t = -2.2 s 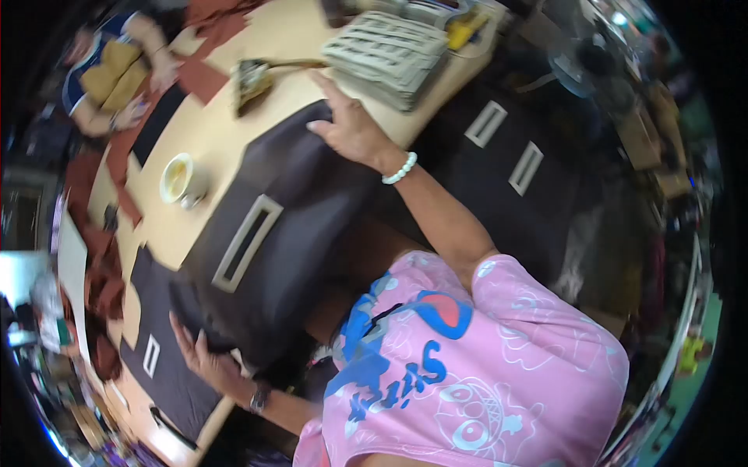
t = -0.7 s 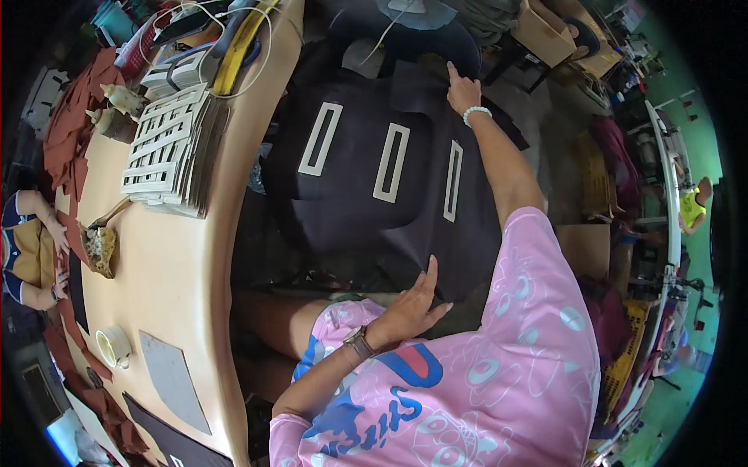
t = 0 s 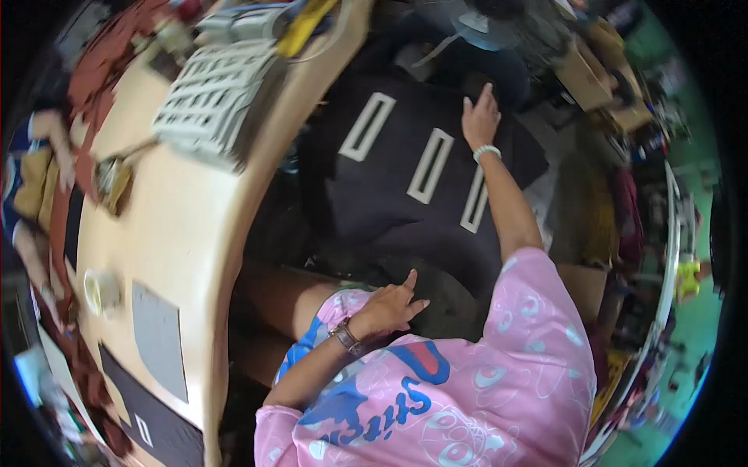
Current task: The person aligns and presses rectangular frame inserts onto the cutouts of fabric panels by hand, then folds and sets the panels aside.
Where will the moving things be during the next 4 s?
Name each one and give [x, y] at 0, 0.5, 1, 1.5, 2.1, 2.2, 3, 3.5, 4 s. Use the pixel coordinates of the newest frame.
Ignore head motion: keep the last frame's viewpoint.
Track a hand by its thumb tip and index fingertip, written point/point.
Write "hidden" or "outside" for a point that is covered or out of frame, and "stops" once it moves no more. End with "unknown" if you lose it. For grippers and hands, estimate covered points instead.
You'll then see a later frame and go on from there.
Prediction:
dark fabric panel with white rectangular frame: [476, 198] [437, 242] stops
dark fabric panel with white rectangular frame: [144, 430] [144, 430] [144, 430] [143, 436] [154, 403] [155, 399] [175, 335] [168, 335] [176, 323]
left hand: [420, 314]/[417, 274] [264, 369]/[240, 336] [162, 426]/[149, 428] [163, 428]/[161, 418] [195, 389]/[182, 371] [196, 388]/[176, 370] [180, 396]/[164, 399] [174, 393]/[159, 395] [176, 389]/[162, 384]
right hand: [467, 99]/[489, 84] [171, 292]/[141, 265] [172, 331]/[143, 311] [165, 344]/[136, 324] [137, 344]/[107, 323] [136, 324]/[109, 297] [150, 226]/[123, 196] [117, 255]/[90, 235] [107, 323]/[103, 281]

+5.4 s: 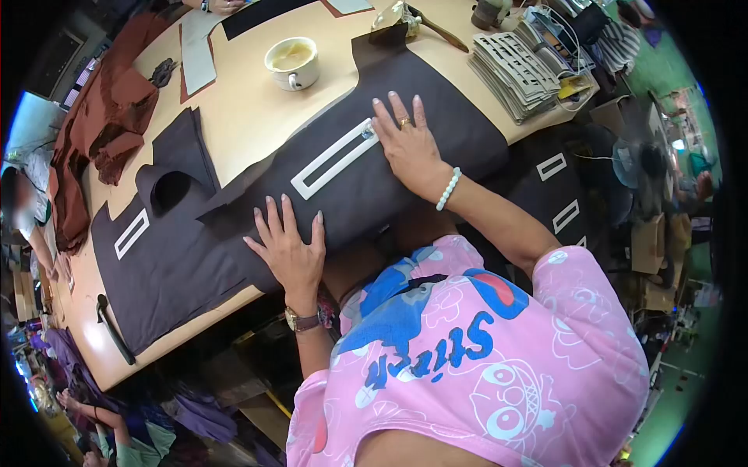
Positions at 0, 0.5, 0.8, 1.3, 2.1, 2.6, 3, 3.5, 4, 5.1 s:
dark fabric panel with white rectangular frame: [337, 159] [337, 159] [337, 159] [337, 159] [335, 160] [332, 163] [371, 133] [540, 249] [552, 225] [576, 252]
right hand: [390, 145]/[375, 120] [387, 144]/[366, 116] [373, 156]/[350, 130] [332, 189]/[304, 167] [430, 88]/[440, 58] [417, 77]/[443, 49] [486, 82]/[518, 47] [606, 245]/[621, 230] [606, 205]/[618, 196] [583, 134]/[606, 138]

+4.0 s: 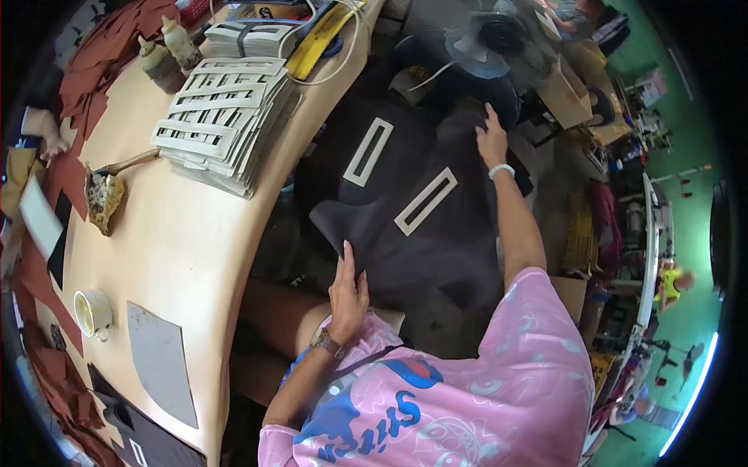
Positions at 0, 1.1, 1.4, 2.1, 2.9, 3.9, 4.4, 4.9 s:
dark fabric panel with white rectangular frame: [425, 201] [476, 205] [476, 205] [476, 205] [476, 205] [476, 205] [476, 205] hidden
dark fabric panel with white rectangular frame: [138, 453] [138, 453] [138, 453] [139, 460] [140, 454] [138, 432] [173, 401] [166, 366]
left hand: [364, 274]/[346, 239] [309, 311]/[294, 285] [222, 394]/[193, 371] [149, 443]/[136, 446] [140, 455]/[135, 458] [160, 407]/[145, 398] [209, 381]/[186, 364] [186, 402]/[160, 400]
right hand: [479, 128]/[488, 104] [374, 85]/[409, 62] [189, 241]/[179, 195] [172, 320]/[149, 293] [174, 318]/[151, 292] [156, 386]/[126, 341] [155, 316]/[126, 286] [133, 263]/[100, 251]

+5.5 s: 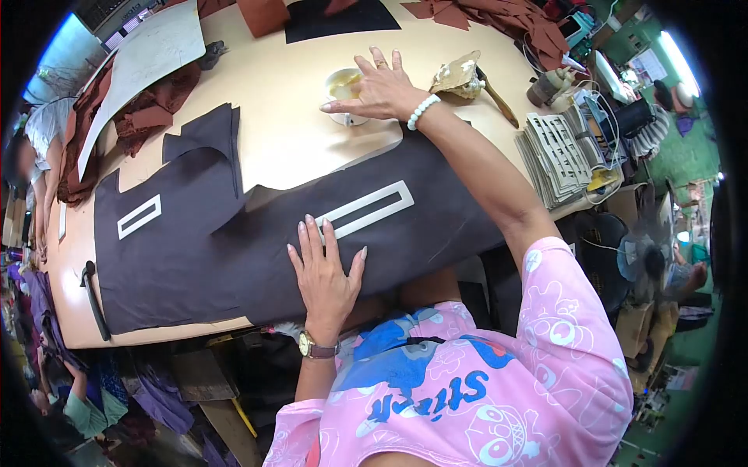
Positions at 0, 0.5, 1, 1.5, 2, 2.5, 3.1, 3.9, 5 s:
dark fabric panel with white rectangular frame: [365, 210] [365, 210] [365, 210] [365, 210] [365, 210] [365, 210] [365, 210] [367, 215] [530, 305]
right hand: [328, 114]/[359, 93] [398, 103]/[373, 98] [437, 210]/[404, 191] [415, 222]/[410, 190] [418, 209]/[405, 177] [380, 231]/[360, 200] [336, 253]/[315, 223] [458, 153]/[474, 122] [582, 315]/[600, 303]

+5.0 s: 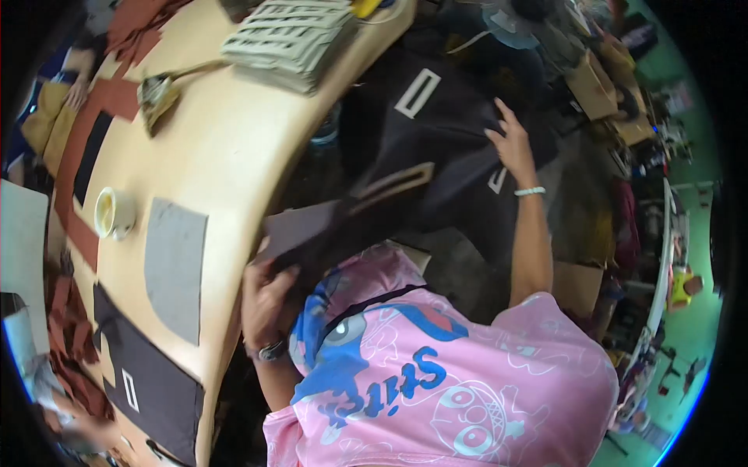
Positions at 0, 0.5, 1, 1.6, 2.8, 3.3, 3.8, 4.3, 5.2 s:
dark fabric panel with white rectangular frame: [392, 187] [530, 189] [471, 137] [462, 141] [428, 150] stops
left hand: [298, 271]/[291, 238] [460, 224]/[465, 197] [415, 195]/[388, 161] [414, 195]/[377, 165] [143, 387]/[129, 393] [158, 353]/[142, 357] [147, 351]/[140, 356] [147, 358]/[144, 356] [120, 372]/[123, 366]
right hand: [487, 130]/[497, 100] [576, 130]/[586, 112] [488, 72]/[493, 53] [472, 73]/[480, 55] [202, 222]/[178, 192] stops

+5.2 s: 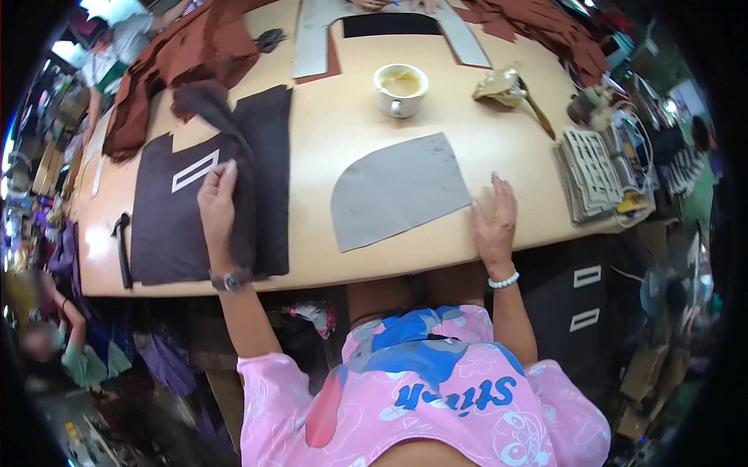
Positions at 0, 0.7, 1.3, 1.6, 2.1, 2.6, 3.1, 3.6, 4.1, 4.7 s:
dark fabric panel with white rectangular frame: [199, 170] [346, 193] [397, 194] stops
left hand: [231, 166]/[239, 166] [499, 271]/[495, 254] [368, 230]/[343, 198] [375, 231]/[347, 200] [380, 229]/[350, 201] [386, 232]/[350, 201] [388, 232]/[351, 202] [387, 233]/[350, 202] [313, 218]/[291, 196] [313, 219]/[292, 200]
right hand: [476, 204]/[495, 175] [473, 167]/[489, 132] [476, 123]/[487, 86] [384, 106]/[406, 82] [434, 82]/[423, 76] [475, 183]/[444, 167] [454, 196]/[450, 167] [457, 192]/[450, 162] [432, 204]/[416, 175] [379, 222]/[362, 193]

